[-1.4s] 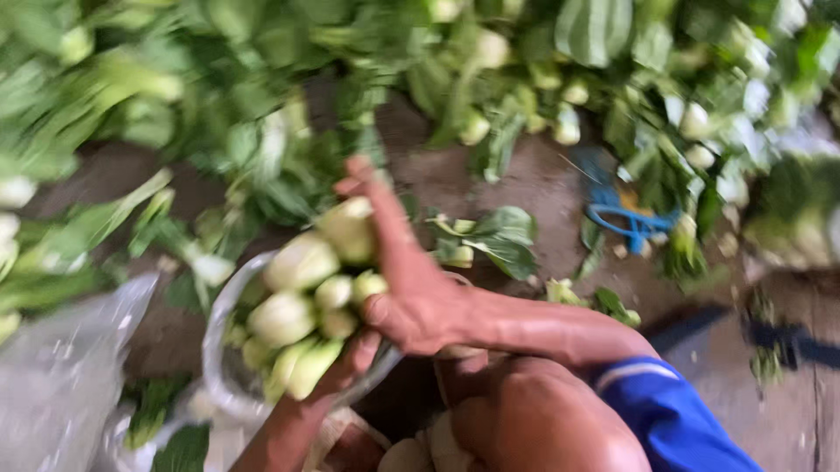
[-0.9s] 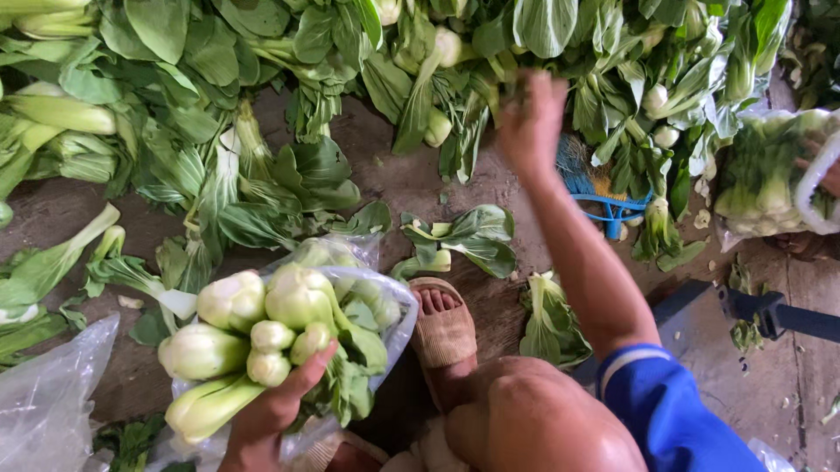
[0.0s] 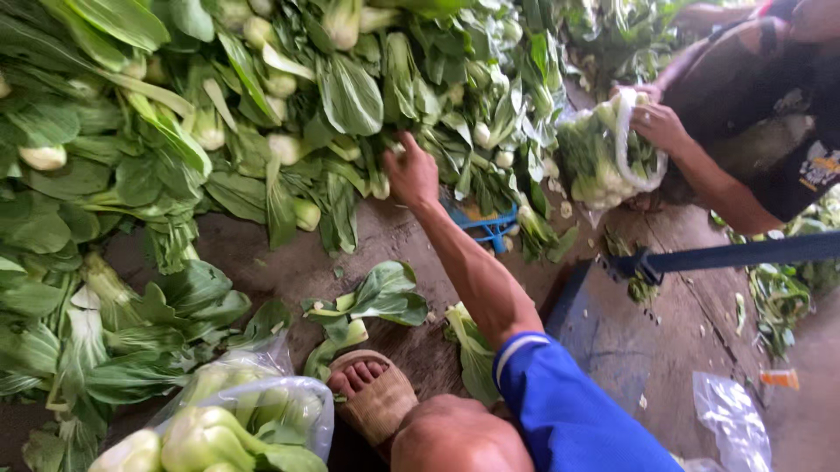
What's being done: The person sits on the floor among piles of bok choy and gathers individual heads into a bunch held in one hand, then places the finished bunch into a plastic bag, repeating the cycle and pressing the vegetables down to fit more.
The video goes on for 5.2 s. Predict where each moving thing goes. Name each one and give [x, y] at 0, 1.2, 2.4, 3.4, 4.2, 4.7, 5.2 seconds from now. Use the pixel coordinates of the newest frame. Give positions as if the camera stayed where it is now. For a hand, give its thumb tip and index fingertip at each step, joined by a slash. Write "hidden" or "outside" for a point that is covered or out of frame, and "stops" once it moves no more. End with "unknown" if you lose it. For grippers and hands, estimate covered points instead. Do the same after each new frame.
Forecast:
bunch of bok choy: [184, 446] outside [235, 438] outside outside outside outside
left hand: [215, 412]/[199, 394] [257, 443]/[249, 414] [325, 414]/[343, 386] [281, 460]/[264, 439] [240, 447]/[225, 416] [196, 465]/[182, 439] outside
right hand: [369, 138]/[381, 115] [403, 209]/[409, 173] [289, 391]/[273, 357] [166, 198]/[122, 150] [213, 469]/[110, 376] outside unknown

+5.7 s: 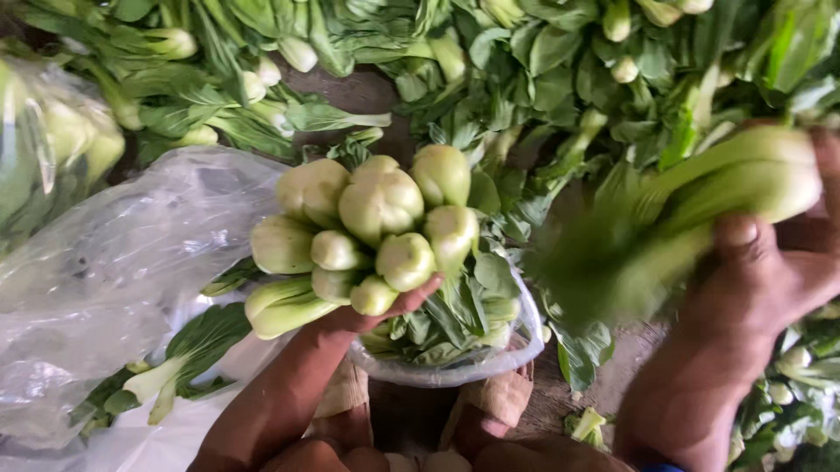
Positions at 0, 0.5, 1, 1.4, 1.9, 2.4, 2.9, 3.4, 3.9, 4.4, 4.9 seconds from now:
bunch of bok choy: [367, 243] [452, 237] [522, 265] [433, 316] [427, 301] [422, 297] [442, 331] [410, 298] [415, 274] [399, 274] [399, 274]
clear plastic bag with rolled rim: [453, 321] [453, 321] [453, 321] [434, 304] [419, 304] [414, 300] [414, 306] [401, 282] [424, 283] [403, 268] hidden
left hand: [430, 257]/[430, 234] [469, 293]/[475, 282] [387, 284]/[349, 238] [378, 307]/[377, 308] [363, 332]/[369, 325] [392, 237]/[397, 249] [403, 261]/[407, 258] [365, 247]/[358, 236] [369, 378]/[351, 336] [367, 271]/[349, 240] unknown
right hand: [708, 198]/[787, 119] [458, 335]/[596, 196] [527, 300]/[591, 183] [471, 364]/[478, 236] [456, 340]/[458, 223] [451, 283]/[437, 222] [446, 267]/[435, 268] [376, 328]/[363, 258] [437, 383]/[397, 364] [359, 359]/[351, 347] [355, 361]/[338, 340]

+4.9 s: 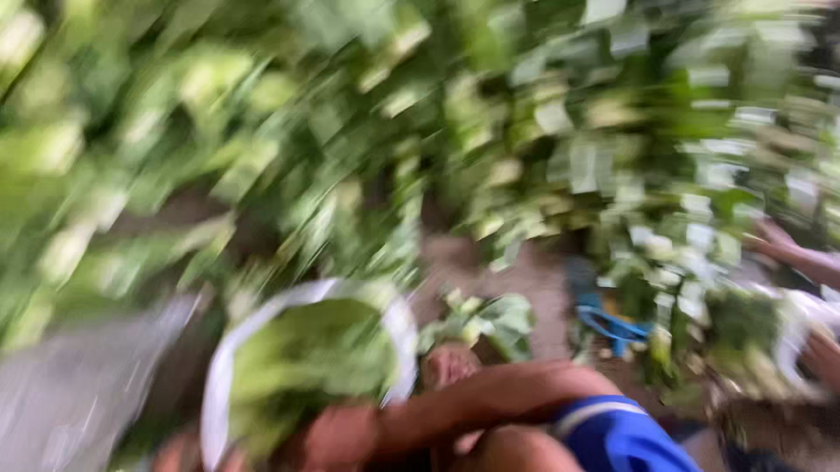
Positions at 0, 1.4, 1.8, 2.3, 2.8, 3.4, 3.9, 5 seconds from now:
bunch of bok choy: [302, 367] [314, 346] [310, 353] [311, 353] [326, 409] [318, 407] [316, 356] [330, 361]
clear plastic bag with rolled rim: hidden [313, 372] [302, 374] [308, 371] [319, 387] [310, 392] [314, 359] [314, 359]
right hand: [307, 469]/[279, 459] [299, 408]/[273, 381] [330, 448]/[312, 429] [301, 401]/[287, 389] [296, 368]/[280, 357] [303, 349]/[275, 347] [401, 306]/[397, 307] [442, 247]/[437, 236]

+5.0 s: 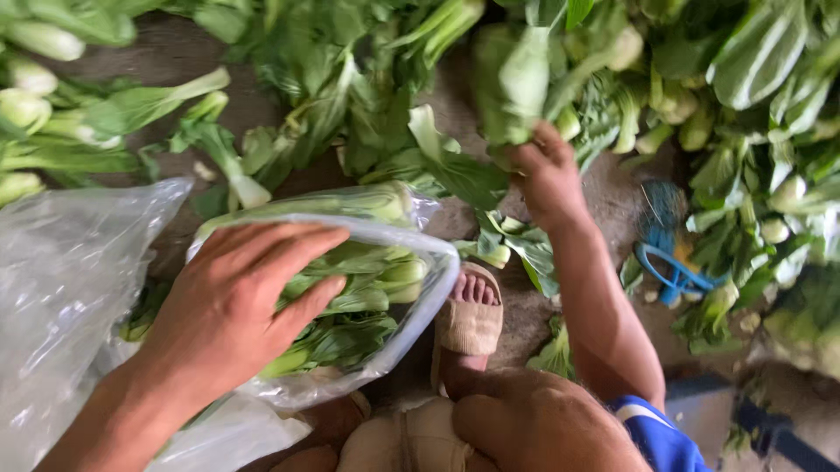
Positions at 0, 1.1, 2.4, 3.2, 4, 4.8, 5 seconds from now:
bunch of bok choy: hidden [232, 290] [162, 255] [148, 253] [260, 281] [223, 304] [269, 286]
handful of loose bok choy leaves: [554, 351] [554, 351] [536, 331] [602, 329] hidden hidden hidden
left hand: [348, 281]/[348, 220] [323, 284]/[305, 285] [163, 250]/[208, 252] [182, 266]/[197, 253] [319, 315]/[309, 278] [235, 335]/[253, 261] [287, 317]/[295, 255]
right hand: [499, 148]/[497, 130] [485, 238]/[505, 186] [525, 327]/[549, 304] [562, 335]/[602, 315] [497, 370]/[506, 346] [484, 237]/[475, 213] [475, 213]/[476, 174]

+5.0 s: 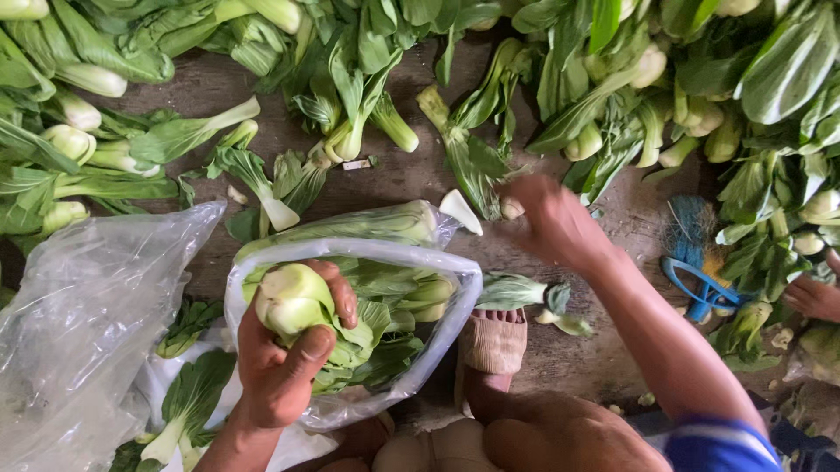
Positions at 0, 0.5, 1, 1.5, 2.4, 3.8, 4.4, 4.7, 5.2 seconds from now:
bunch of bok choy: [302, 308] [295, 319] [355, 303] [302, 329] [440, 321] [476, 297] [448, 284] [421, 281] [411, 258]
left hand: [320, 339]/[325, 276] [315, 350]/[321, 275] [403, 323]/[366, 254] [370, 334]/[353, 301] [443, 282]/[415, 266] [507, 339]/[504, 286] [484, 323]/[485, 294] [465, 299]/[467, 262] [464, 306]/[416, 209]
right hand: [496, 229]/[496, 190] [488, 242]/[498, 219] [484, 237]/[516, 197] [386, 149]/[350, 136] [483, 236]/[483, 170] [519, 294]/[527, 269] [590, 217]/[594, 197] [554, 151]/[596, 113] [701, 250]/[781, 188]

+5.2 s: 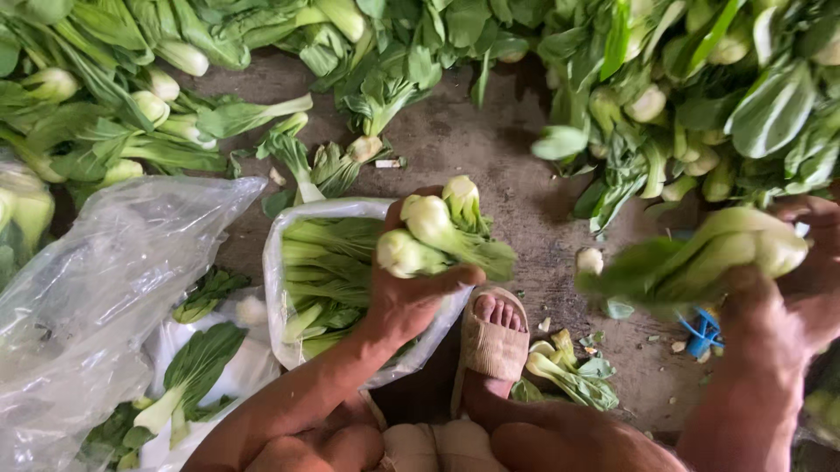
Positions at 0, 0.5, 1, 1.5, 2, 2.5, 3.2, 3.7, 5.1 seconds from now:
bunch of bok choy: [433, 236] [458, 273] [494, 282] [449, 313] [460, 314] [448, 327] [397, 291] [448, 289] [463, 292]
left hand: [479, 282]/[441, 196] [493, 338]/[458, 218] [508, 347]/[466, 235] [461, 383]/[471, 278] [468, 372]/[475, 288] [460, 391]/[464, 292] [437, 350]/[427, 258] [474, 340]/[455, 251] [440, 337]/[450, 286]
right hand: [698, 253]/[769, 201] [528, 266]/[502, 229] [519, 334]/[489, 239] [404, 137]/[360, 126] [478, 131]/[495, 138] [467, 145]/[468, 140] [456, 186]/[475, 162] [533, 262]/[467, 204] [638, 300]/[540, 196]

